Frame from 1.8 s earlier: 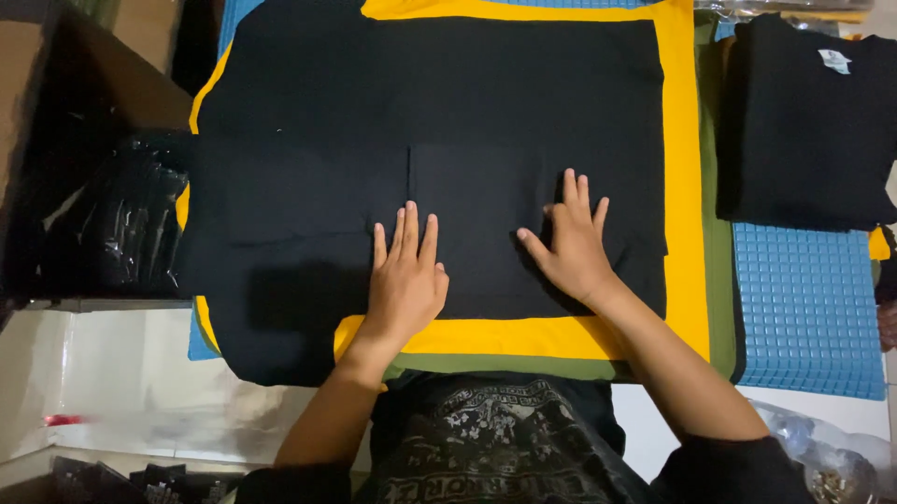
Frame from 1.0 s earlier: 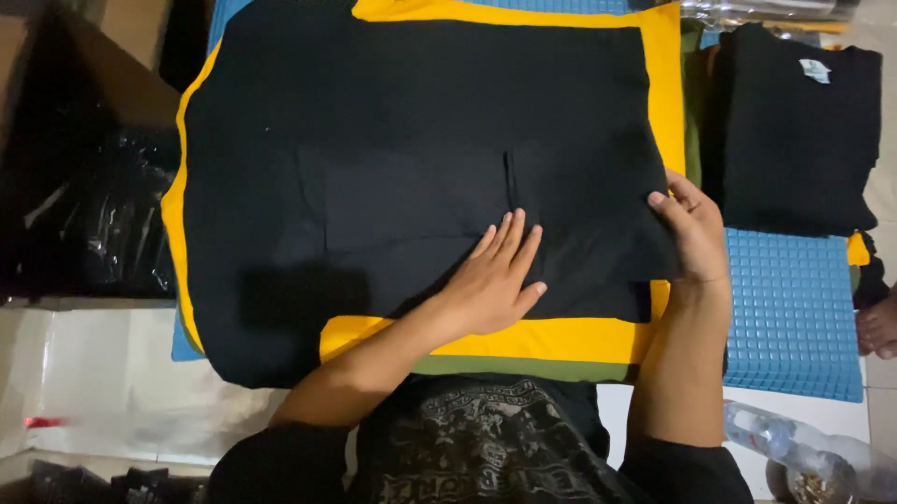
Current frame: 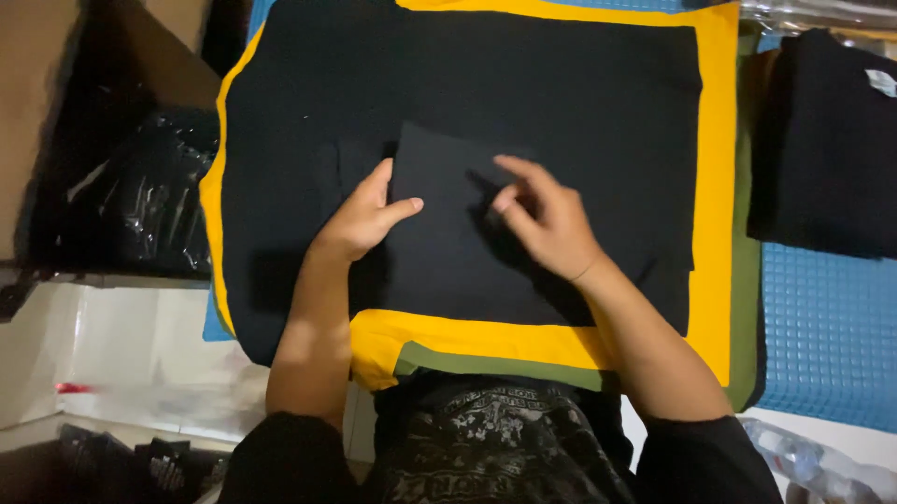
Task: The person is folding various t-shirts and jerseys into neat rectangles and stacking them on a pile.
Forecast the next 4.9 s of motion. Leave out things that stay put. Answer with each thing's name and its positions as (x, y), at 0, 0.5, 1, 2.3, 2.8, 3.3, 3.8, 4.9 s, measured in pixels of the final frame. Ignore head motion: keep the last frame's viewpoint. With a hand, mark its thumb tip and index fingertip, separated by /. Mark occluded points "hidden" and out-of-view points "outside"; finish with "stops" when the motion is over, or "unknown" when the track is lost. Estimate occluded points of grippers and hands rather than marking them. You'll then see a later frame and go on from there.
black t-shirt with white neck label: (448, 193) (406, 208) (401, 211) (506, 130) (513, 133) stops
left hand: (423, 203)/(420, 167) (333, 202)/(325, 171) (337, 214)/(311, 182) (458, 168)/(441, 152) (449, 194)/(441, 184) (455, 156)/(444, 177) (446, 145)/(435, 161) (511, 172)/(506, 124)
right hand: (499, 204)/(496, 161) (481, 208)/(514, 210) (458, 222)/(492, 212) (582, 170)/(617, 168) (574, 202)/(598, 211) (578, 163)/(595, 172) (589, 160)/(597, 173) (531, 168)/(548, 122)

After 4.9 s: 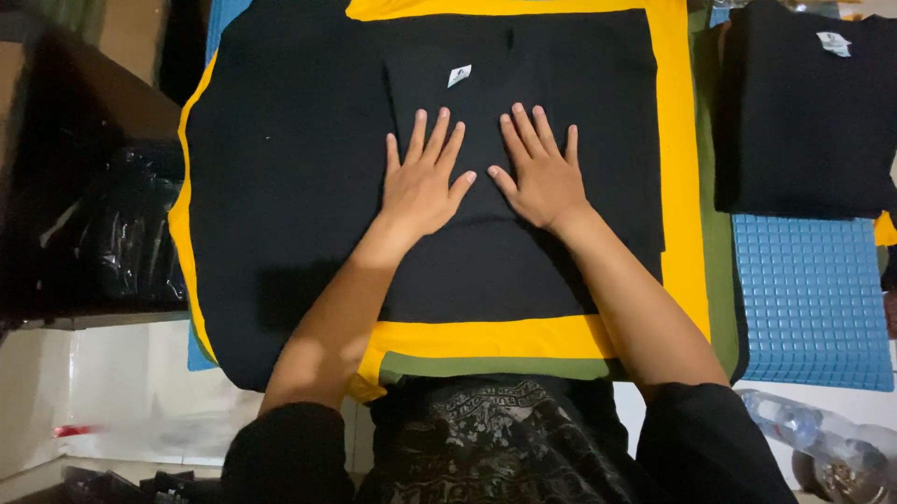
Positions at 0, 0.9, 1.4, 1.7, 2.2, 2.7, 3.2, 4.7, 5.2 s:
black t-shirt with white neck label: (471, 134) (471, 134) (476, 128) (475, 133) (583, 144) (819, 98) (813, 105) stops
black t-shirt with small hem patch: (367, 161) (367, 161) (367, 161) (367, 161) (367, 161) (367, 161) (367, 161) (367, 161) (366, 226)
left hand: (472, 173)/(461, 125) (420, 105)/(378, 70) (417, 105)/(404, 95) (417, 131)/(416, 107) (523, 161)/(510, 106) (732, 104)/(715, 30) (723, 116)/(734, 81) (339, 320)/(333, 308) (303, 339)/(294, 325)
right hand: (491, 167)/(503, 119) (504, 105)/(544, 59) (529, 114)/(545, 98) (542, 127)/(554, 116) (668, 114)/(657, 100) outside (834, 88)/outside (587, 320)/(590, 279) (631, 308)/(602, 280)

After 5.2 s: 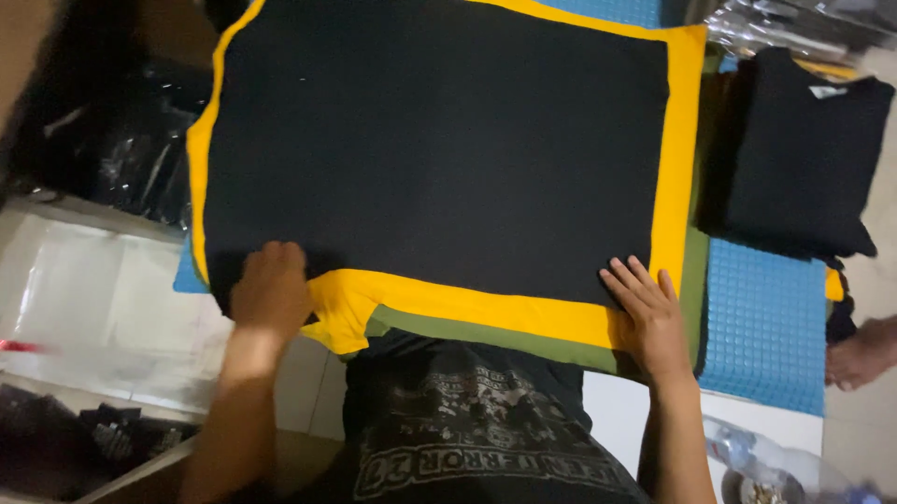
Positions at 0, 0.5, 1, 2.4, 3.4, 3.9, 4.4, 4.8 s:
black t-shirt with small hem patch: (437, 147) (439, 148) (442, 121) (449, 99) (450, 88) stops
left hand: (306, 280)/(299, 266) (179, 255)/(192, 235) (191, 72)/(216, 66) (214, 110)/(217, 111) (210, 128)/(205, 140) (311, 106)/(282, 81) (505, 155)/(500, 109) (424, 134)/(404, 90)
right hand: (619, 304)/(599, 273) (646, 299)/(623, 268) (665, 192)/(659, 187) (639, 198)/(663, 153) (647, 190)/(675, 151) (619, 184)/(662, 124) (504, 159)/(524, 113) (580, 162)/(624, 124)

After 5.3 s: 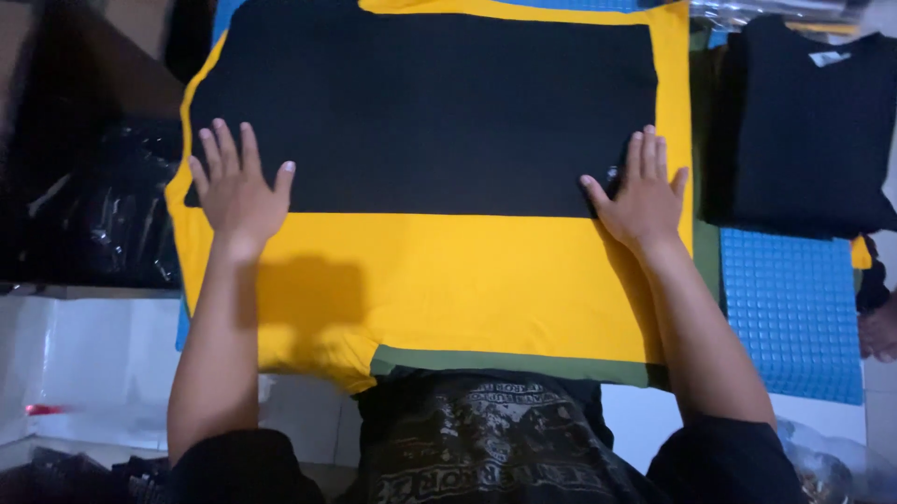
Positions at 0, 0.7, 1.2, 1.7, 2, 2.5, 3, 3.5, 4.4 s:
left hand: (289, 164)/(245, 128) (271, 64)/(237, 37) (235, 78)/(233, 63) (209, 89)/(210, 96) (219, 83)/(213, 86) (230, 81)/(217, 89) (285, 102)/(295, 83) (320, 112)/(298, 70) (282, 200)/(288, 152)
right hand: (582, 179)/(633, 134) (336, 122)/(342, 70) (321, 101)/(328, 109) (337, 131)/(302, 102) (333, 108)/(316, 98) (333, 109)/(322, 98) (296, 165)/(285, 108) (376, 177)/(384, 113) (630, 197)/(616, 167)

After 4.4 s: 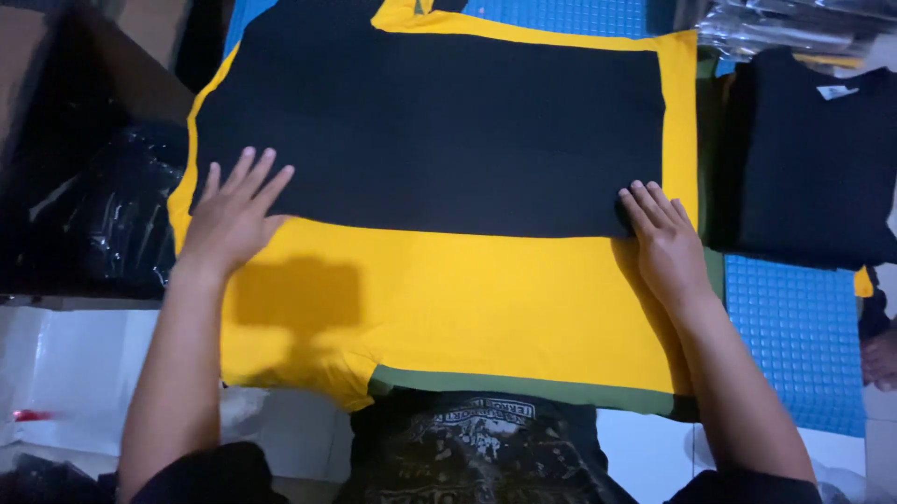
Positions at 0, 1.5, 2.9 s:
black t-shirt with small hem patch: (432, 133) (430, 201) (437, 229)
left hand: (285, 218)/(293, 171) (476, 142)/(471, 98) (390, 177)/(393, 176)
right hand: (634, 225)/(620, 195) (510, 159)/(517, 107) (654, 196)/(658, 190)

